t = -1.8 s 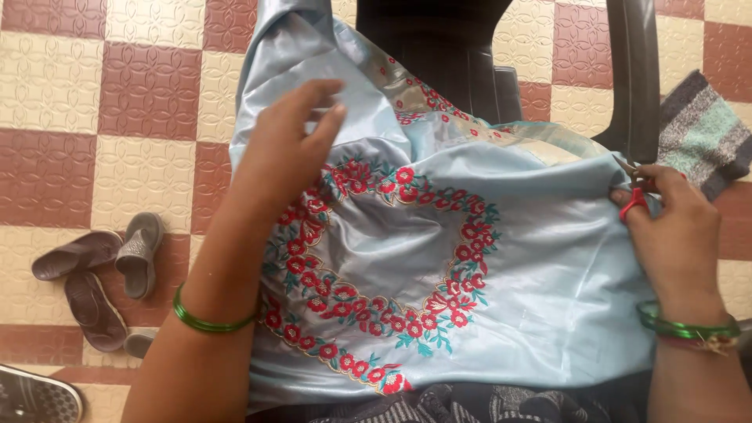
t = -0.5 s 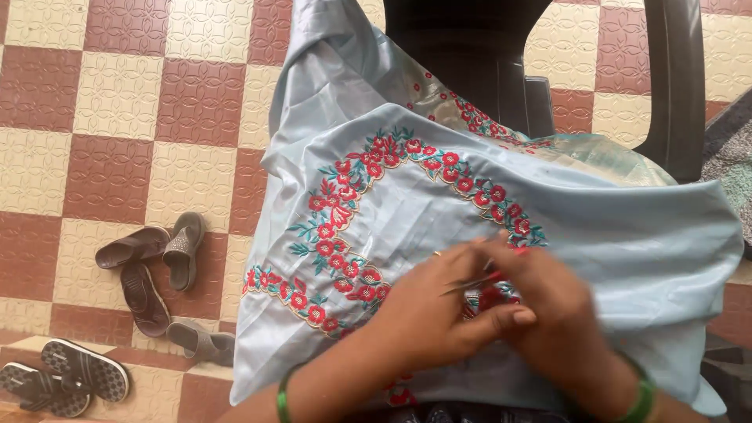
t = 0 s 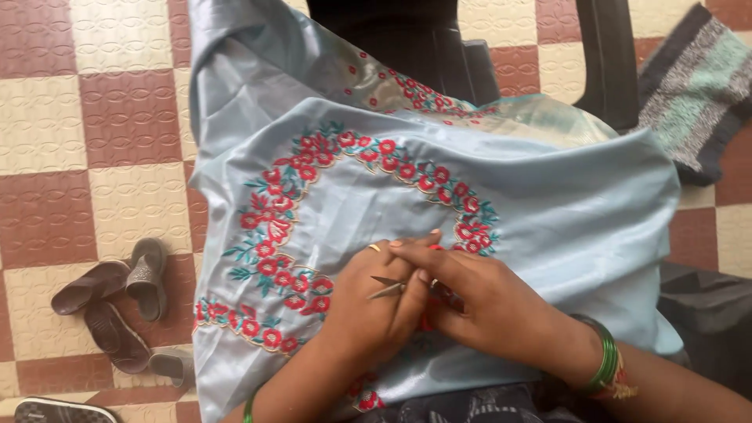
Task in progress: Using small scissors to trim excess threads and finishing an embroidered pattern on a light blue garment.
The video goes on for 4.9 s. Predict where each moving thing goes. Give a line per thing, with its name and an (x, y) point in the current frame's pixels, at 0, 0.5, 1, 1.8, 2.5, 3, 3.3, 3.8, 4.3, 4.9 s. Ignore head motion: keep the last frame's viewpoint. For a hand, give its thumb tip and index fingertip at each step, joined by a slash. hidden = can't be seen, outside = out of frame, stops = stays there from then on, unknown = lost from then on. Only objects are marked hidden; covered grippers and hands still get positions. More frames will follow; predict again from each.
small red-handled scissors: (414, 288) (640, 103) (479, 170) (571, 104) (405, 283) (416, 272) (393, 290) (383, 306) (383, 284) (380, 280)
light blue embroidered garment: (429, 211) (429, 211) (429, 211) (401, 214) (397, 223) (395, 236) (393, 240) (399, 236) (397, 229) (401, 225)
left hand: (425, 272)/(435, 242) (350, 237)/(370, 181) (312, 214)/(367, 199) (304, 187)/(271, 160) (208, 207)/(174, 185) (256, 350)/(249, 333) (329, 289)/(323, 254) (345, 328)/(346, 224) (363, 304)/(341, 207) (364, 291)/(330, 200)
right hand: (429, 305)/(400, 241) (598, 123)/(612, 115) (482, 178)/(489, 157) (559, 151)/(546, 135) (406, 299)/(384, 260) (411, 285)/(399, 225) (401, 301)/(388, 274) (396, 324)/(388, 295) (396, 306)/(391, 280) (393, 302)/(391, 279)

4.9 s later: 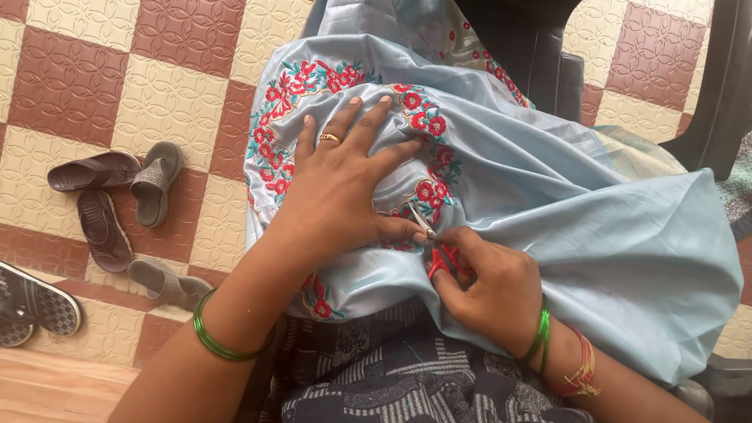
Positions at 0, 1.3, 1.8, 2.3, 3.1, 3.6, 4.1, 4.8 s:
small red-handled scissors: (432, 240) (547, 85) (602, 60) (534, 124) (402, 291) (418, 259) (426, 220) (428, 235)
light blue embroidered garment: (470, 194) (466, 185) (459, 192) (456, 192) (461, 187) (460, 174) (462, 182) (464, 190)
left hand: (419, 243)/(416, 145) (342, 117)/(369, 95) (287, 115)/(345, 92) (368, 332)/(370, 301) (326, 204)/(320, 209) (329, 165)/(339, 128) (384, 213)/(354, 148) (375, 224)/(355, 150)
right hand: (438, 265)/(444, 242) (554, 110)/(524, 109) (565, 100)/(571, 60) (549, 114)/(502, 100) (403, 294)/(382, 253) (409, 273)/(399, 237) (437, 242)/(435, 208) (439, 257)/(440, 222)

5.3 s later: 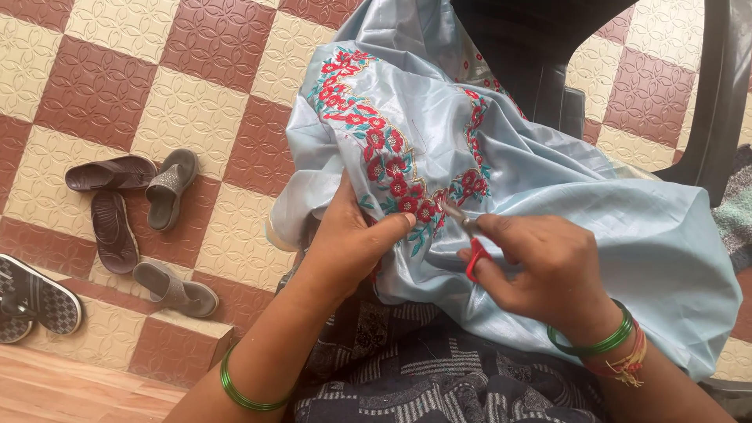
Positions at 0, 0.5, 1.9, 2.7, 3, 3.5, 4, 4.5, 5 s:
small red-handled scissors: (470, 231) (497, 214) (471, 224) (477, 231) (480, 228) (498, 234) (486, 242) (476, 242) (476, 240)
light blue embroidered garment: (488, 194) (482, 190) (492, 177) (500, 174) (501, 174) (501, 177) (501, 184) stops
left hand: (409, 220)/(390, 155) (408, 220)/(394, 159) (419, 210)/(400, 164) (393, 191)/(395, 167) (395, 197)/(398, 171) (395, 198)/(399, 171) (419, 204)/(399, 159) (423, 207)/(409, 169) (426, 209)/(413, 172)
right hand: (476, 250)/(477, 221) (494, 226)/(494, 199) (471, 245)/(482, 219) (466, 247)/(484, 231) (472, 243)/(485, 228) (487, 245)/(499, 227) (476, 262)/(492, 245) (466, 266)/(477, 246) (471, 257)/(476, 233)

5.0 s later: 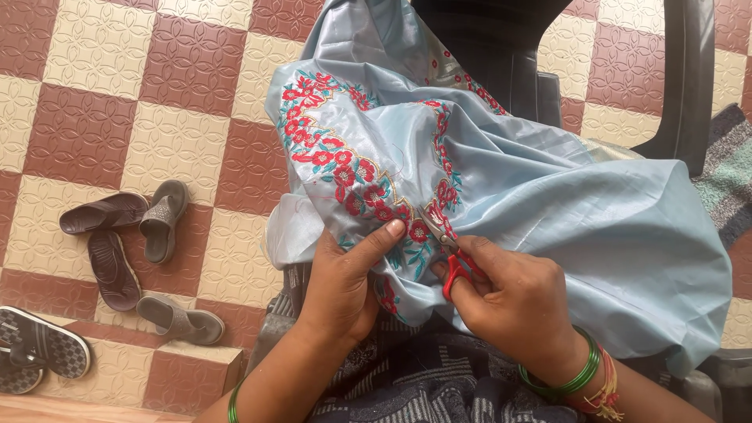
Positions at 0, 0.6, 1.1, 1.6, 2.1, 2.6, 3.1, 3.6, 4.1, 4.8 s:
small red-handled scissors: (452, 249) (461, 254) (484, 236) (452, 253) (453, 250) (464, 252) (470, 249) (468, 254) (463, 248) (471, 251)
left hand: (396, 226)/(383, 187) (403, 229)/(394, 202) (402, 232)/(393, 204) (405, 234)/(395, 207) (405, 236)/(398, 209) (410, 236)/(403, 214) (417, 241)/(415, 225) (412, 237)/(413, 218) (419, 238)/(422, 228) (413, 231)/(418, 217)
right hand: (450, 267)/(452, 242) (459, 274)/(471, 252) (473, 258)/(481, 239) (445, 276)/(455, 258) (450, 272)/(453, 247) (467, 271)/(477, 250) (487, 266)/(488, 239) (478, 273)/(484, 250) (482, 269)/(483, 241) (474, 269)/(486, 249)

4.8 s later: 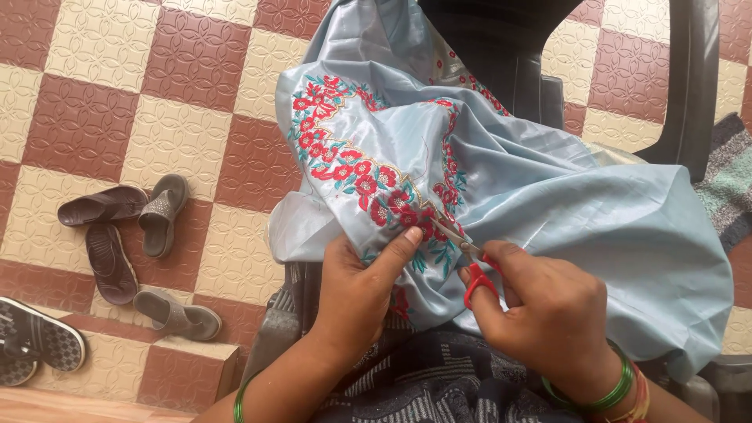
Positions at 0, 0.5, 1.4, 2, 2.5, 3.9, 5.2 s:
small red-handled scissors: (472, 255) (466, 248) (474, 255) (486, 250) (473, 253) (485, 220) (466, 221)
left hand: (414, 235)/(419, 220) (420, 240)/(425, 228) (411, 238)/(417, 219) (410, 240)/(413, 211) (419, 239)/(423, 218) (404, 246)/(416, 237) (422, 264)/(428, 238)
right hand: (475, 273)/(487, 253) (478, 270)/(481, 244) (468, 277)/(481, 256) (480, 278)/(489, 255) (476, 274)/(486, 248) (511, 221)/(505, 201) (493, 229)/(482, 207)

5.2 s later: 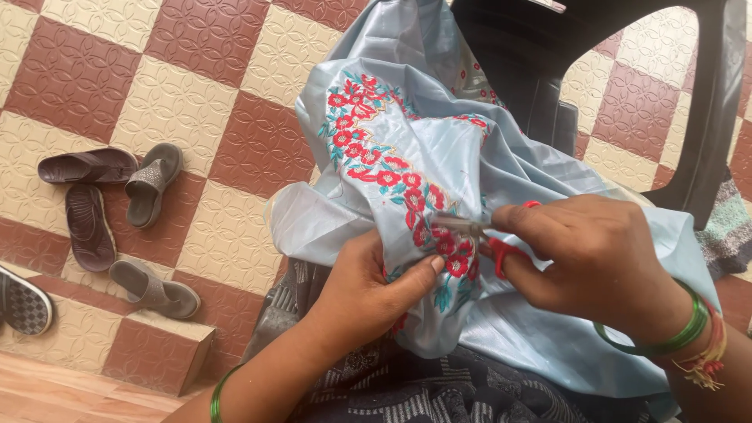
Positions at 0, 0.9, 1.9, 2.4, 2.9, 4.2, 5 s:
small red-handled scissors: (485, 231) (499, 258) (515, 257) (550, 171) (655, 96) (529, 213) (499, 268)
left hand: (438, 268)/(444, 243) (427, 255)/(438, 255) (423, 252)/(438, 246) (430, 264)/(441, 261) (429, 264)/(436, 256) (431, 276)/(440, 250) (433, 261)/(439, 243)
right hand: (511, 242)/(503, 220) (524, 278)/(515, 246) (519, 276)/(522, 252) (623, 164)/(551, 136) (587, 159)/(585, 117) (540, 214)/(505, 195) (509, 289)/(518, 259)

